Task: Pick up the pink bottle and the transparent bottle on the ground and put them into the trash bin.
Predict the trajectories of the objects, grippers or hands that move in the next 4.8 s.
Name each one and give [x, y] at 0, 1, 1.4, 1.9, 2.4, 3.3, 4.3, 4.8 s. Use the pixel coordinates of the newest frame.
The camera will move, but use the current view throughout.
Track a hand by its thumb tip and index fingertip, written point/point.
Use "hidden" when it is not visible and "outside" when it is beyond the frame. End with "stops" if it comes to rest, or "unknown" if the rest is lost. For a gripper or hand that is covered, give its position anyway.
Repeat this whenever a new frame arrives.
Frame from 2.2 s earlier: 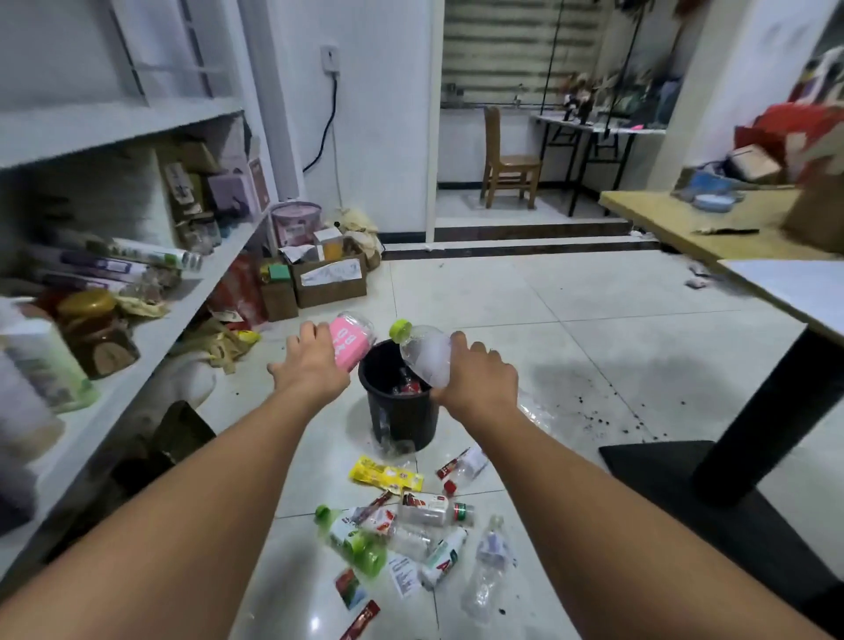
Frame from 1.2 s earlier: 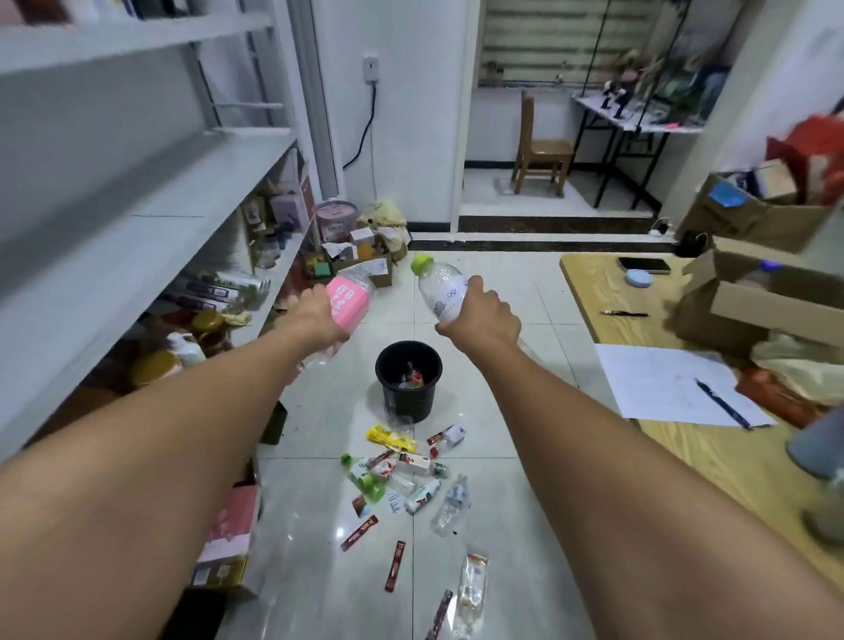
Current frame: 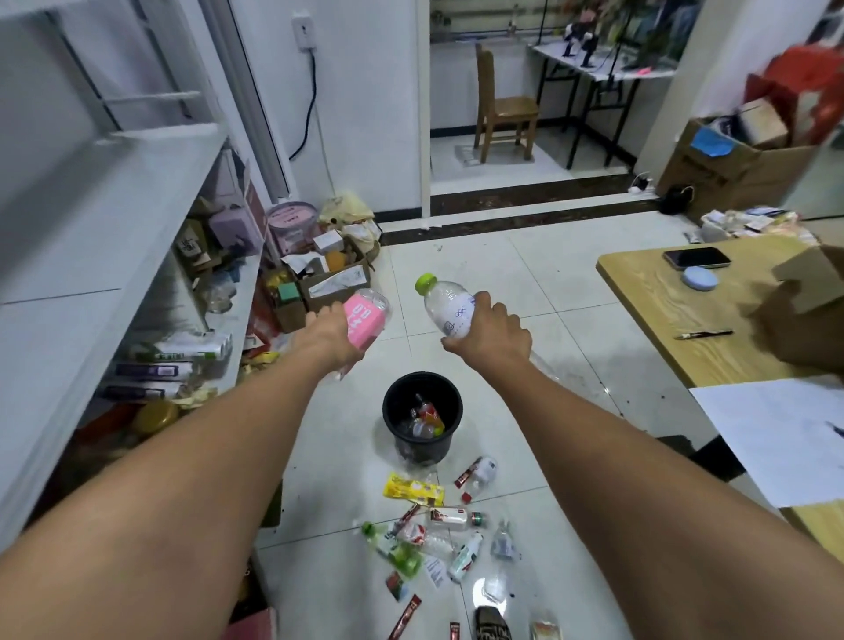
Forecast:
pink-labeled bottle: [356, 326] [394, 373] [398, 385] [405, 389] [432, 414] [430, 421] stops
clear bottle with lime cap: [459, 317] [434, 384] [438, 407] [419, 412] stops
left hand: [361, 356]/[338, 312] [398, 385]/[384, 365] [403, 393]/[391, 374] [413, 397]/[397, 380] [426, 426]/[431, 399] [423, 424]/[440, 408] [416, 360]/[407, 337] [400, 308]/[387, 283]
right hand: [445, 339]/[478, 304] [424, 379]/[441, 371] [429, 407]/[446, 397] [437, 386]/[434, 369] [453, 388]/[449, 372] [449, 394]/[447, 379] [441, 360]/[442, 341] [431, 301]/[436, 275]

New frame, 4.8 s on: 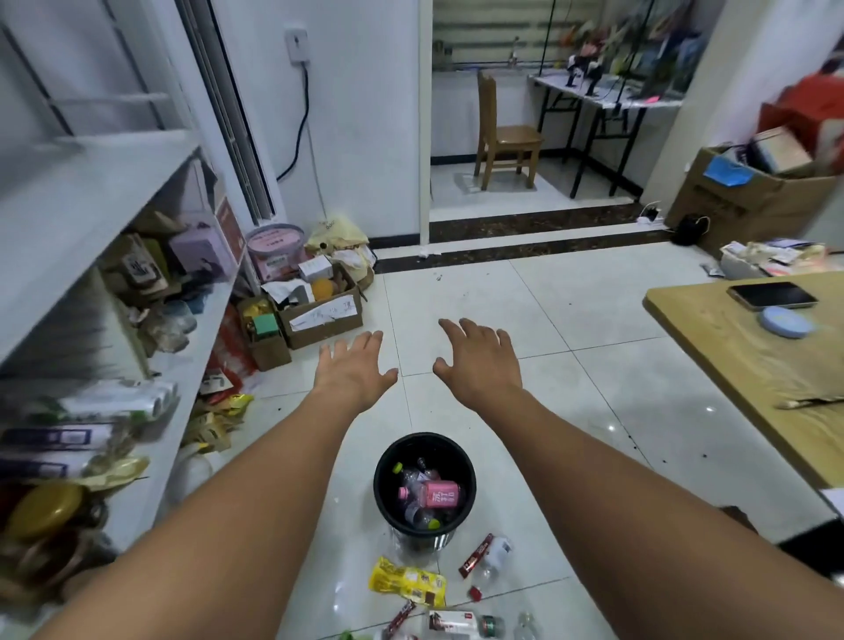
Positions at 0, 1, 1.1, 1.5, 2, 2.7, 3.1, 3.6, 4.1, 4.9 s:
clear bottle with pale blue label: [526, 627] [526, 627] [526, 627] [526, 627] [526, 627] [526, 627] [526, 627] [517, 619] [561, 608] [556, 488]
left hand: [394, 363]/[376, 325] outside/[401, 606] outside/[410, 627] outside/[487, 623] outside outside/[478, 636] outside/[471, 639] outside outside [450, 631]/[431, 580]
right hand: [440, 354]/[446, 314] outside/[661, 602] outside/[668, 620] outside outside outside outside outside outside [601, 621]/[631, 571]

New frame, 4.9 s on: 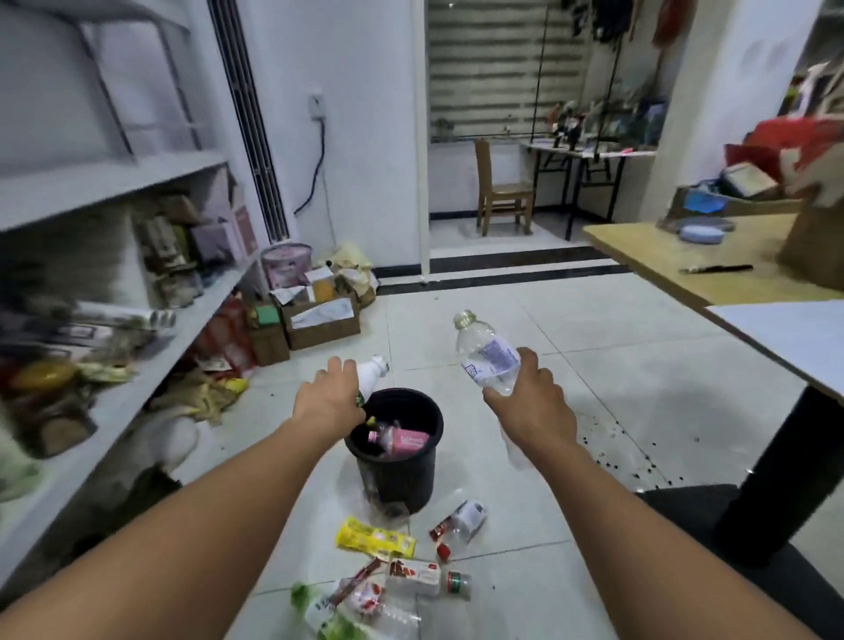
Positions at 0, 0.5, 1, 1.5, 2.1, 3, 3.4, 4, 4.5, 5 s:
small white AD milk bottle: [360, 384] [327, 84] outside [208, 21] [267, 163] [355, 383] [354, 391] [374, 415] [370, 434] [366, 442]
clear bottle with pale blue label: [496, 373] [505, 14] outside [413, 4] [372, 136] [399, 369] [394, 404] [398, 417] stops
left hand: [361, 411]/[350, 373] [333, 165]/[320, 124] [213, 30]/outside [238, 89]/[210, 66] [280, 191]/[265, 174] [359, 395]/[350, 380] [357, 402]/[349, 386] [378, 424]/[374, 401] [379, 431]/[368, 406] [365, 419]/[369, 408]
right hand: [487, 382]/[519, 349] [493, 51]/[547, 7] outside [401, 35]/[459, 12] [362, 146]/[403, 136] [394, 375]/[410, 357] [395, 412]/[403, 390] [418, 400]/[419, 387] [420, 387]/[420, 375] [406, 399]/[411, 385]

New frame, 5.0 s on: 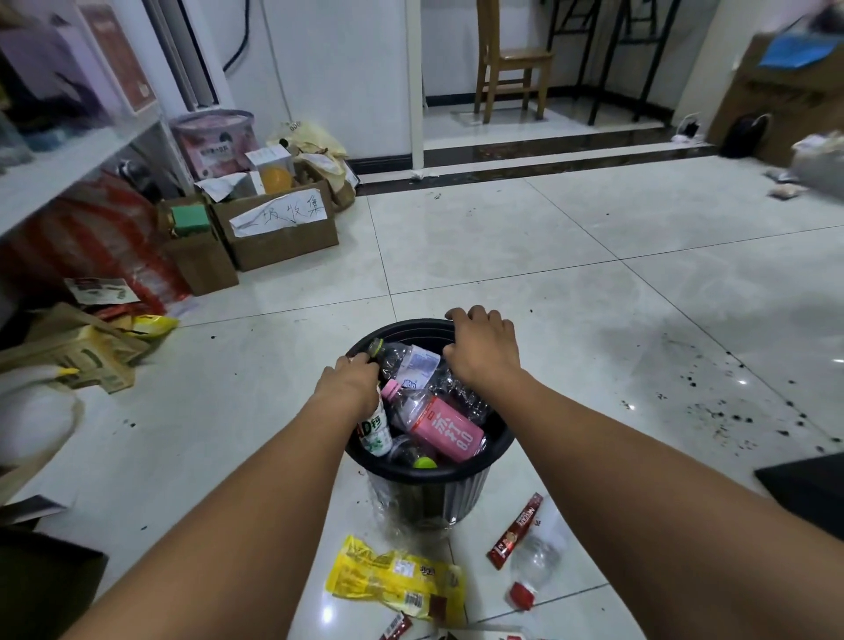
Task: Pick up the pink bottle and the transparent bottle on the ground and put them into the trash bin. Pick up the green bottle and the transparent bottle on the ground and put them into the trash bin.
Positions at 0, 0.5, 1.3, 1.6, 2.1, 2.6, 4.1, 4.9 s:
small white AD milk bottle: [373, 425] [365, 406] stops
left hand: [369, 383]/[373, 360] [385, 354]/[384, 313] [305, 133]/[278, 105] [218, 13]/outside [318, 310]/[281, 240] [348, 512]/[324, 447] outside outside
right hand: [451, 341]/[456, 313] [452, 333]/[451, 303] [403, 104]/[411, 67] outside [452, 250]/[439, 197] [442, 495]/[436, 445] outside outside/[392, 606]

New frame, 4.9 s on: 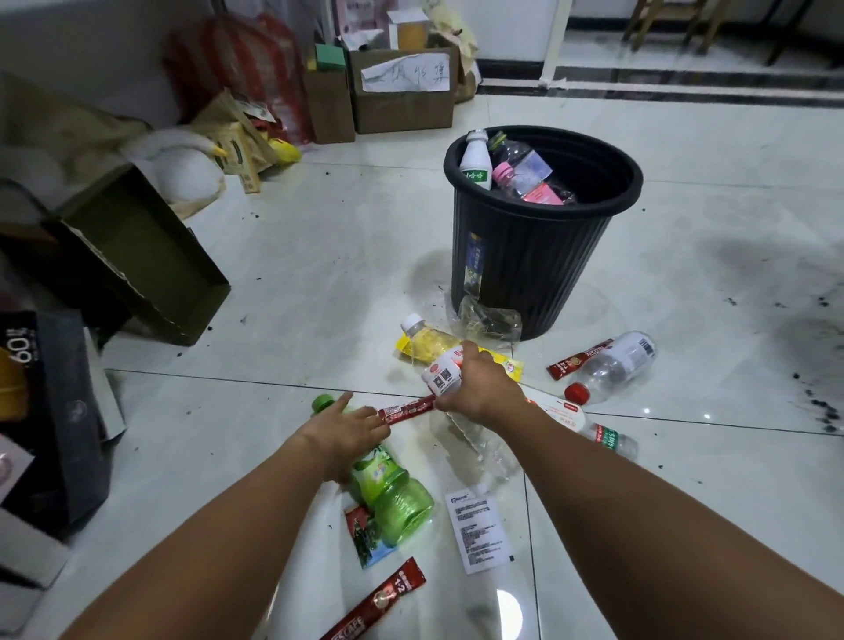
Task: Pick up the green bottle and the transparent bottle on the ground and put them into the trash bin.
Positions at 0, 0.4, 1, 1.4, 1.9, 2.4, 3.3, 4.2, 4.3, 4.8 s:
green tea bottle: [376, 475] [361, 376] [360, 232] [377, 155] [368, 166] [370, 165] [508, 117] [571, 117] [572, 142] [563, 153]
clear bottle with red-and-white label and white cap: [458, 389] [473, 318] [590, 91] [570, 78] [518, 142] [507, 158] [521, 171] stops
left hand: [351, 473]/[389, 420] [358, 396]/[355, 348] [354, 256]/[341, 208] [372, 179]/[356, 134] [362, 186]/[355, 135] [365, 185]/[359, 135] [495, 148]/[493, 81] [556, 127]/[594, 89] [560, 147]/[595, 119] [612, 151]/[619, 119]
right hand: [431, 403]/[462, 342] [445, 337]/[483, 284] [546, 84]/[592, 59] [532, 106]/[590, 36] [501, 168]/[538, 107] [487, 163]/[523, 126] [623, 189]/[628, 177] [727, 84]/[730, 76] [732, 92]/[734, 84] [671, 136]/[674, 130]

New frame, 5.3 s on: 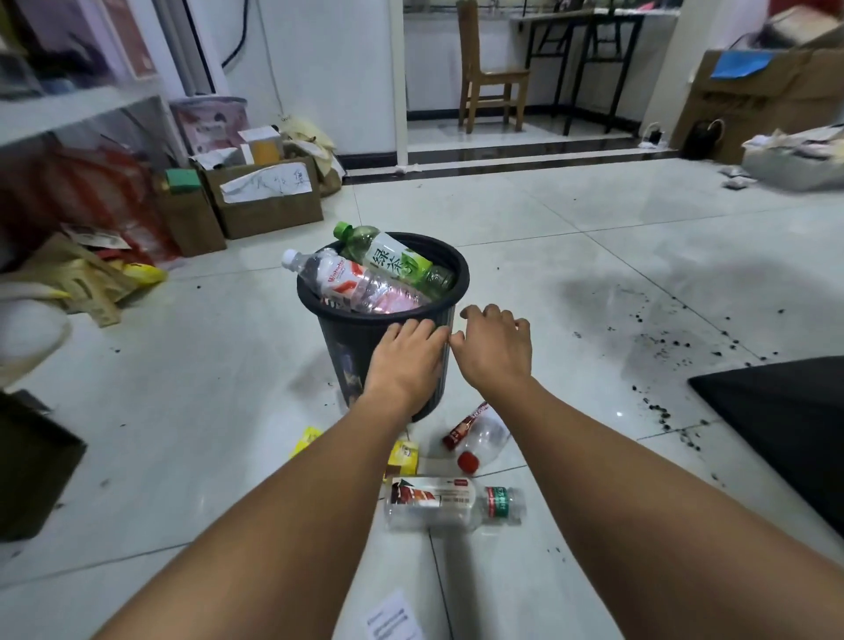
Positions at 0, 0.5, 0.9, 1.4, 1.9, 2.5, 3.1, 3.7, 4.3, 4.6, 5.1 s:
clear bottle with green neck band: [451, 503] [451, 503] [451, 503] [452, 525] [376, 471] [352, 459] [365, 459] [376, 412] [330, 262] [347, 251] [385, 259]
small clear bottle with red cap: [485, 439] [485, 439] [485, 439] [485, 439] [485, 439] [492, 427] [496, 423] [493, 411] [459, 225] [463, 195] [468, 191]
left hand: [437, 347]/[444, 320] [428, 434]/[426, 399] [445, 484]/[430, 442] [434, 539]/[441, 478] [383, 510]/[362, 461] [355, 496]/[330, 450] [368, 486]/[342, 444] [382, 446]/[351, 401] [330, 292]/[293, 232] [323, 267]/[318, 204] [365, 262]/[386, 217]
right hand: [463, 325]/[469, 313] [488, 397]/[493, 378] [468, 433]/[474, 408] [474, 450]/[474, 417] [479, 436]/[476, 399] [479, 452]/[462, 418] [464, 448]/[455, 430] [467, 367]/[484, 355] [428, 174]/[460, 165] [432, 143]/[464, 137] [437, 146]/[465, 139]

